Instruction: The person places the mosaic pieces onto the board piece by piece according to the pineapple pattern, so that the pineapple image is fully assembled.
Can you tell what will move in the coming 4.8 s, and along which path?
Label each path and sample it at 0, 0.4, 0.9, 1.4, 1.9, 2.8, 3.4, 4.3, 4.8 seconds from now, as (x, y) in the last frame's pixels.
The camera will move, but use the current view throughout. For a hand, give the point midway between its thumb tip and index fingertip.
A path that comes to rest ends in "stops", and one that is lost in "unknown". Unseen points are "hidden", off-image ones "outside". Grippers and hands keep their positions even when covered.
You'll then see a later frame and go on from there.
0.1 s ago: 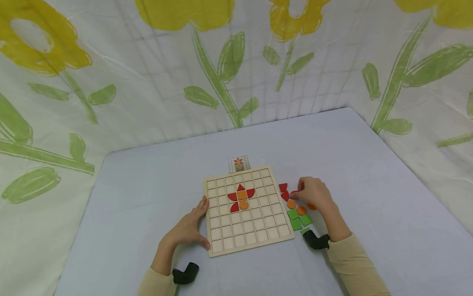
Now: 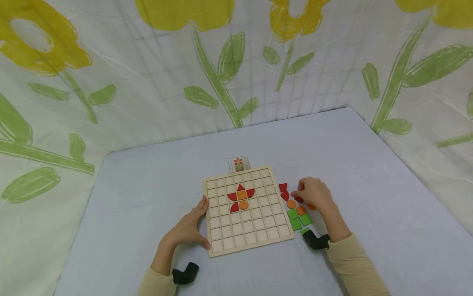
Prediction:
red quarter-circle tile: (296, 197) (298, 195) (297, 191) (275, 192) (256, 202) stops
right hand: (294, 196) (295, 197) (292, 193) (270, 194) (251, 203) (248, 202) (264, 191) (308, 206) (306, 206)

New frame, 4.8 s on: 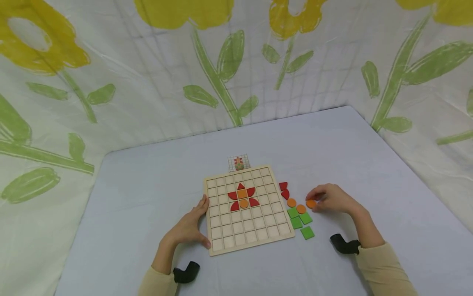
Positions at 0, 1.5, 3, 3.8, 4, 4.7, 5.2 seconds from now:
orange circle tile: (311, 204) (246, 213) (236, 216) stops
green square tile: (307, 233) (307, 233) (307, 233) (307, 233) (307, 233) (291, 215) (263, 211)
right hand: (307, 205) (241, 215) (233, 218) (304, 229) (305, 235) (288, 218) (259, 212)

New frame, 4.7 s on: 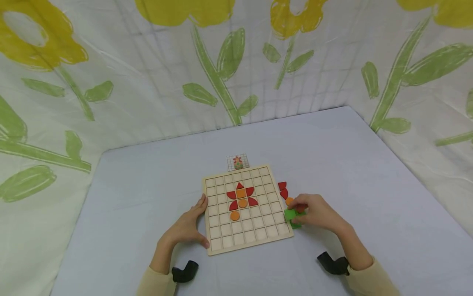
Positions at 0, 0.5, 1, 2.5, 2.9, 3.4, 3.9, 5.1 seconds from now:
green square tile: (290, 215) (263, 211) (245, 213) stops
orange circle tile: (300, 209) (300, 209) (300, 209) (300, 209) (300, 209) (300, 208) (301, 200) (265, 205)
right hand: (287, 218) (259, 212) (242, 216) (259, 206) (287, 198) (293, 207) (297, 204) (260, 206)

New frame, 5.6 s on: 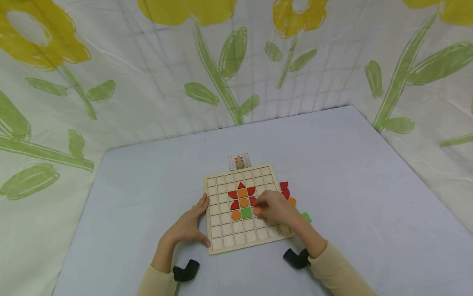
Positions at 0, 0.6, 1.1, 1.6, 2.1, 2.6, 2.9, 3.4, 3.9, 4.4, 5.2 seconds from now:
green square tile: (307, 217) (307, 217) (307, 217) (307, 217) (304, 217) (302, 210) (283, 210) (266, 213) (244, 223) (237, 227) (237, 226)
right hand: (252, 212) (252, 212) (259, 208) (287, 208) (300, 221) (297, 213) (280, 213) (262, 216) (240, 226) (233, 230) (233, 230)

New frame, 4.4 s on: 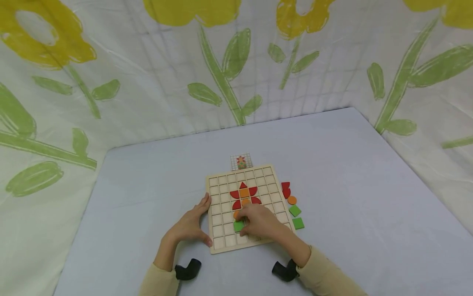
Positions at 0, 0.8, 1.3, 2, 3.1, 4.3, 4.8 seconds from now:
orange circle tile: (292, 200) (292, 200) (292, 200) (292, 200) (260, 219) (250, 224) (250, 224)
right hand: (235, 230) (235, 229) (261, 208) (287, 200) (253, 222) (263, 213) (290, 209)

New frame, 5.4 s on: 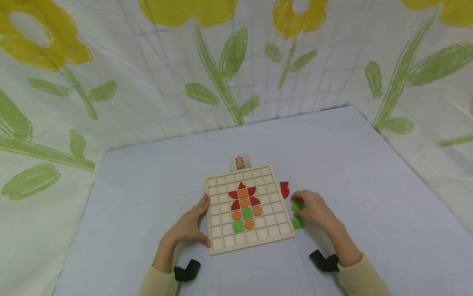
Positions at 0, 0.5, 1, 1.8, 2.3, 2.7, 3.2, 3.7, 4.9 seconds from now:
green square tile: (296, 206) (290, 206) (274, 212) (260, 221) (259, 222) (260, 222) (260, 222) (260, 222) hidden
red quarter-circle tile: (285, 192) (285, 192) (285, 192) (285, 192) (285, 192) (285, 192) (285, 192) (287, 197) (250, 226)
right hand: (290, 210) (284, 209) (269, 214) (256, 223) (256, 223) (273, 204) (285, 195) (283, 198) (245, 230)

